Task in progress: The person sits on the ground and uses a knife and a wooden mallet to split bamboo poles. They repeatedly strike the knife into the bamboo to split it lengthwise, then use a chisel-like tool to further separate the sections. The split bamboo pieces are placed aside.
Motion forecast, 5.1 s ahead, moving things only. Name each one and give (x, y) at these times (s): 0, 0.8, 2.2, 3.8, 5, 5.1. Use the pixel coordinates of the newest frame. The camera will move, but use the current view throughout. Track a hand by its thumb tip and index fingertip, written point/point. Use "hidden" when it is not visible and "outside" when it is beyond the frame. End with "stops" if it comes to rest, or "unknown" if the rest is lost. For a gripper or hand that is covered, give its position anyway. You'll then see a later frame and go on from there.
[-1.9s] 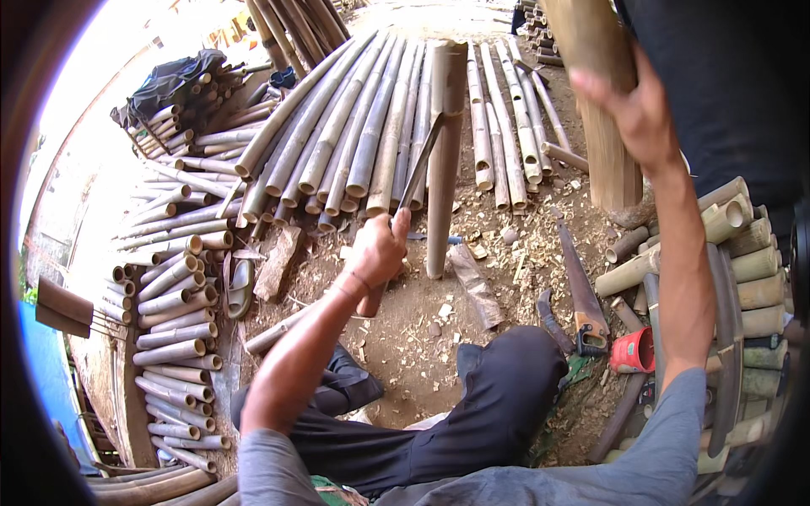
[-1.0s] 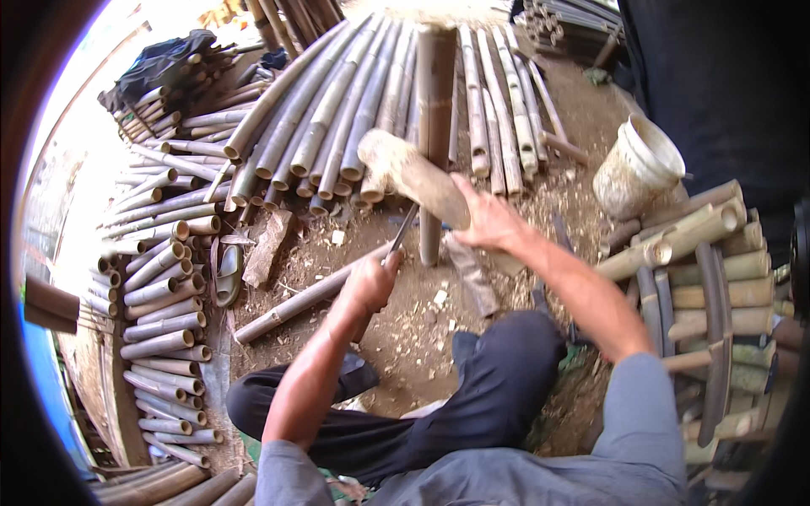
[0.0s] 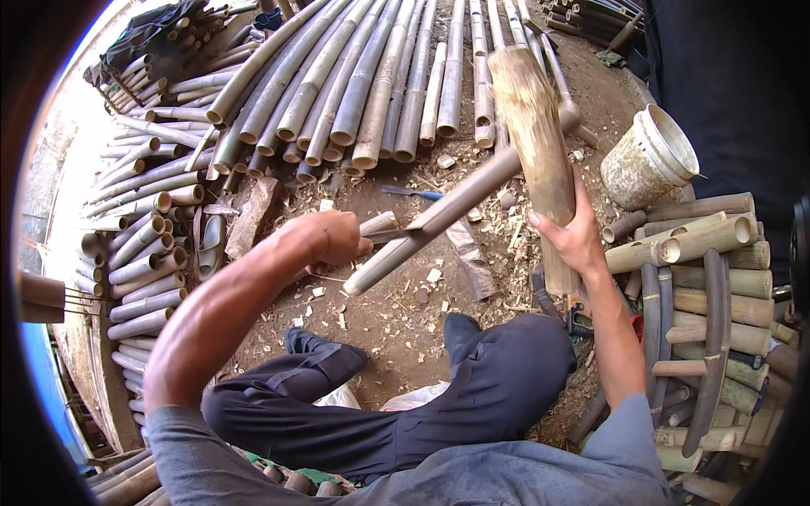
bamboo pole with lengthwise slit: (462, 200) (416, 266) (401, 251) (434, 249) stops
long knife with wooden handle: (373, 237) (358, 297) (343, 284) (397, 237) (400, 287) (401, 287)
wooden club mallet: (538, 158) (445, 260) (435, 260) (522, 266) (554, 290) (553, 293)
left hand: (374, 245)/(333, 266) (334, 311)/(321, 294) (314, 300)/(303, 285) (400, 277)/(381, 262) (397, 305)/(374, 298) (396, 305)/(373, 299)
right hand: (533, 217)/(566, 158) (448, 297)/(463, 268) (441, 300)/(458, 270) (500, 306)/(514, 287) (530, 334)/(542, 313) (529, 335)/(541, 315)

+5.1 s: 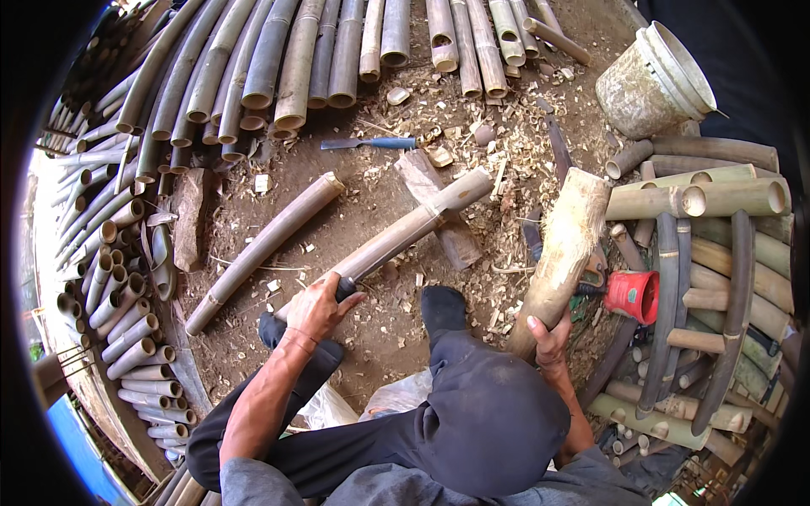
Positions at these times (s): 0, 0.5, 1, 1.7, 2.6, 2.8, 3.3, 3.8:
bamboo pole with lengthwise slit: (390, 243) (390, 243) (390, 243) (390, 243) (367, 266) (411, 186) outside (540, 4)
long knife with wooden handle: (367, 269) (370, 273) (365, 271) (365, 267) (373, 240) (340, 126) (470, 47) (455, 98)
wooden club mallet: (562, 259) (540, 256) (514, 250) (600, 222) (595, 198) (649, 156) hidden outside
left hand: (363, 296)/(336, 289) (366, 299)/(342, 292) (360, 295)/(334, 286) (361, 291)/(330, 286) (370, 267)/(333, 262) (310, 185)/(265, 200) (471, 105)/(416, 123) (462, 143)/(409, 145)
right hand: (533, 319)/(548, 286) (515, 322)/(528, 288) (495, 316)/(518, 275) (543, 260)/(577, 230) (583, 220)/(606, 193) (632, 216)/(651, 167) unknown

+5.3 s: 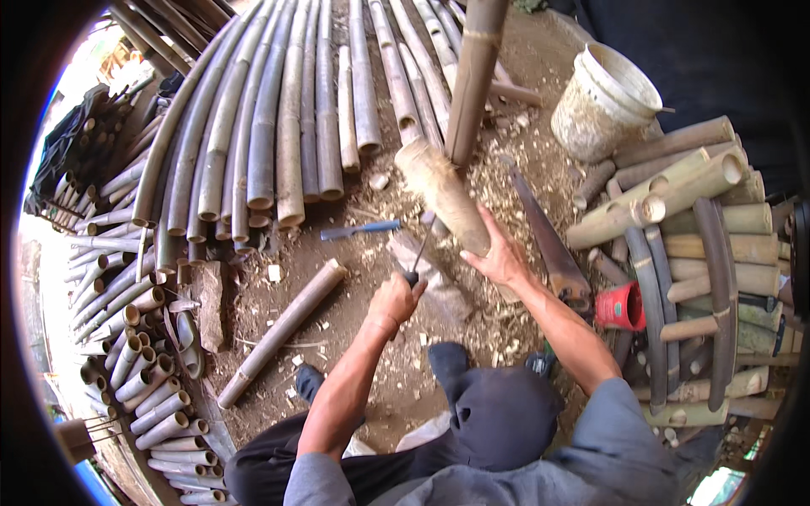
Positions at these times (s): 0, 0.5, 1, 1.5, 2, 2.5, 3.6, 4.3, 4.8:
bamboo pole with lengthwise slit: (470, 101) (438, 94) (288, 192) (246, 246) (265, 252) (267, 256) (266, 294) (361, 187) (550, 290)
long knife with wooden handle: (418, 259) (463, 283) (431, 317) (398, 323) (377, 315) (374, 316) (379, 332) (403, 319) (418, 306)
wooden club mallet: (453, 209) (491, 298) stops
left hand: (426, 280)/(398, 286) (465, 284)/(442, 281) (266, 163)/(272, 164) (247, 222)/(219, 230) (245, 221)/(239, 224) (246, 224)/(241, 229) (236, 273)/(242, 271) (373, 241)/(333, 207) (563, 327)/(563, 282)
right hand: (467, 252)/(488, 199) (470, 301)/(460, 302) (448, 348)/(456, 331) (419, 345)/(433, 337) (398, 329)/(403, 322) (391, 331)/(398, 321) (398, 343)/(406, 334) (416, 344)/(438, 340) (443, 336)/(456, 341)

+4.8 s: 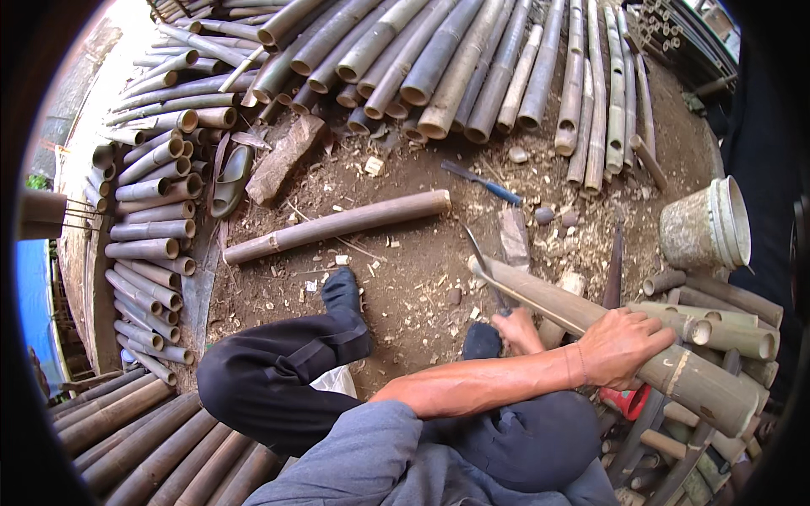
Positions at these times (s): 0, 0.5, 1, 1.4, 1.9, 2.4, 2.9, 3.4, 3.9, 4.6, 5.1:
bamboo pole with lengthwise slit: (614, 339) (625, 266) (606, 333) (536, 206) (421, 280) (415, 279) (453, 276) (448, 275) (448, 275) (465, 268) (468, 273)
long knife with wooden handle: (491, 281) (488, 275) (468, 259) (513, 349) (556, 349) (472, 335) (494, 321) (520, 318) (583, 310) (588, 347) (588, 347)
thin bamboo strip: hidden hidden hidden hidden hidden hidden (406, 290) (413, 254) (431, 187) (413, 179) (413, 179)
left hand: (635, 370)/(662, 334) (654, 288)/(666, 239) (603, 367)/(637, 333) (588, 211)/(586, 181) (460, 293)/(460, 259) (362, 297)/(358, 282) (390, 299)/(383, 288) (392, 274)/(379, 255) (366, 266)/(357, 249) (407, 302)/(400, 271) (483, 191)/(486, 183)
right hand: (495, 321)/(502, 332) (488, 306)/(499, 313) (487, 291)/(498, 284) (519, 378)/(524, 372) (536, 387)/(550, 384) (495, 369)/(504, 357) (491, 363)/(494, 355) (508, 359)/(514, 359) (555, 337)/(568, 339) (544, 368)/(572, 361) (522, 350)/(557, 347)

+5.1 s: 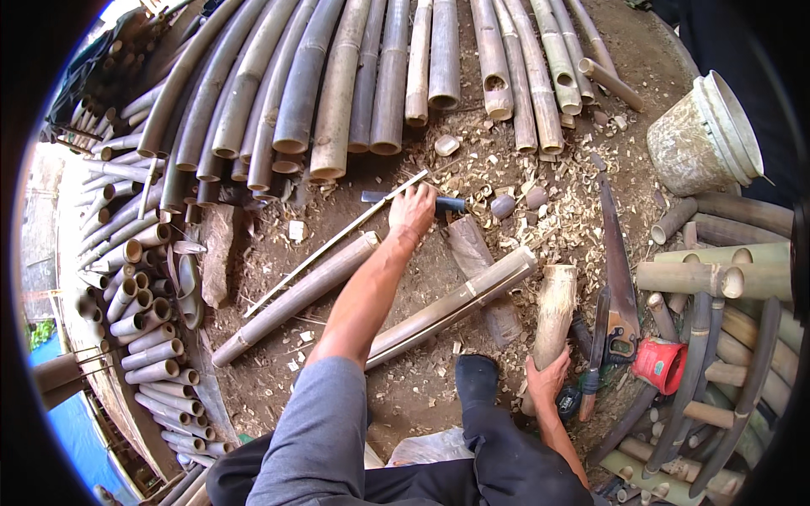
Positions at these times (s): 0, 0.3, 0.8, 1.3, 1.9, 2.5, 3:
wooden club mallet: (551, 331) (559, 337) (653, 312) (665, 220) (552, 241) (612, 341) (639, 375)
blue-handled chisel: (413, 201) (410, 146) (470, 245) (495, 260) (498, 267) (441, 297) (524, 337)
left hand: (426, 204)/(427, 192) (416, 156)/(400, 144) (495, 217)/(491, 233) (524, 244)/(516, 246) (530, 258)/(519, 266) (460, 294)/(446, 261) (563, 358)/(554, 352)
right hand: (529, 359)/(569, 343) (543, 361)/(576, 340) (630, 381)/(648, 320) (647, 330)/(679, 232) (590, 301)/(611, 207) (590, 378)/(609, 334) (606, 426)/(640, 376)

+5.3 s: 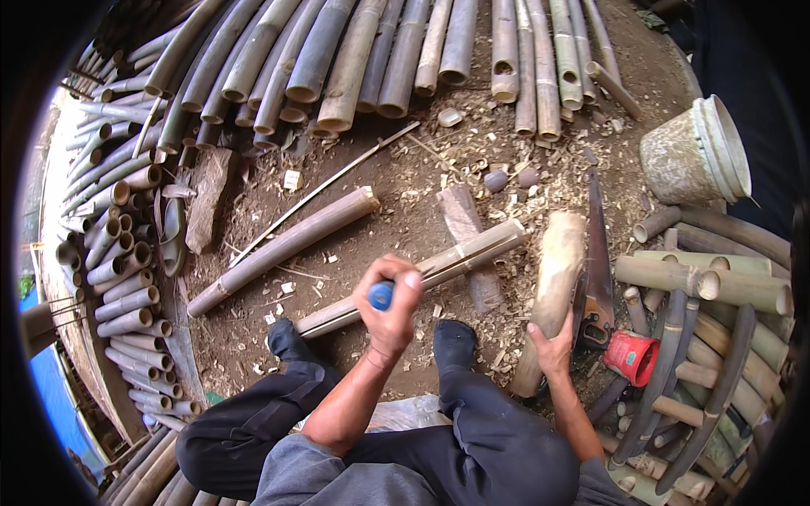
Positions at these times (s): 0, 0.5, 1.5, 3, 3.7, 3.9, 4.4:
bamboo pole with lengthwise slit: (415, 276) (415, 276) (450, 386) (464, 354) (462, 332) stops
wooden club mallet: (552, 297) (526, 291) stops
blue-handled chisel: (383, 293) (581, 299) (551, 420) (491, 400) (456, 292) (457, 300) (434, 243)
left hand: (418, 278)/(411, 280) (510, 330)/(546, 301) (477, 399)/(464, 381) (457, 371)/(479, 369) stops
right hand: (528, 328)/(563, 298) (574, 299)/(565, 287) (554, 478)/(572, 441) (502, 442)/(503, 418) (470, 323)/(468, 298) (473, 334)/(471, 311) (447, 266)/(446, 244)

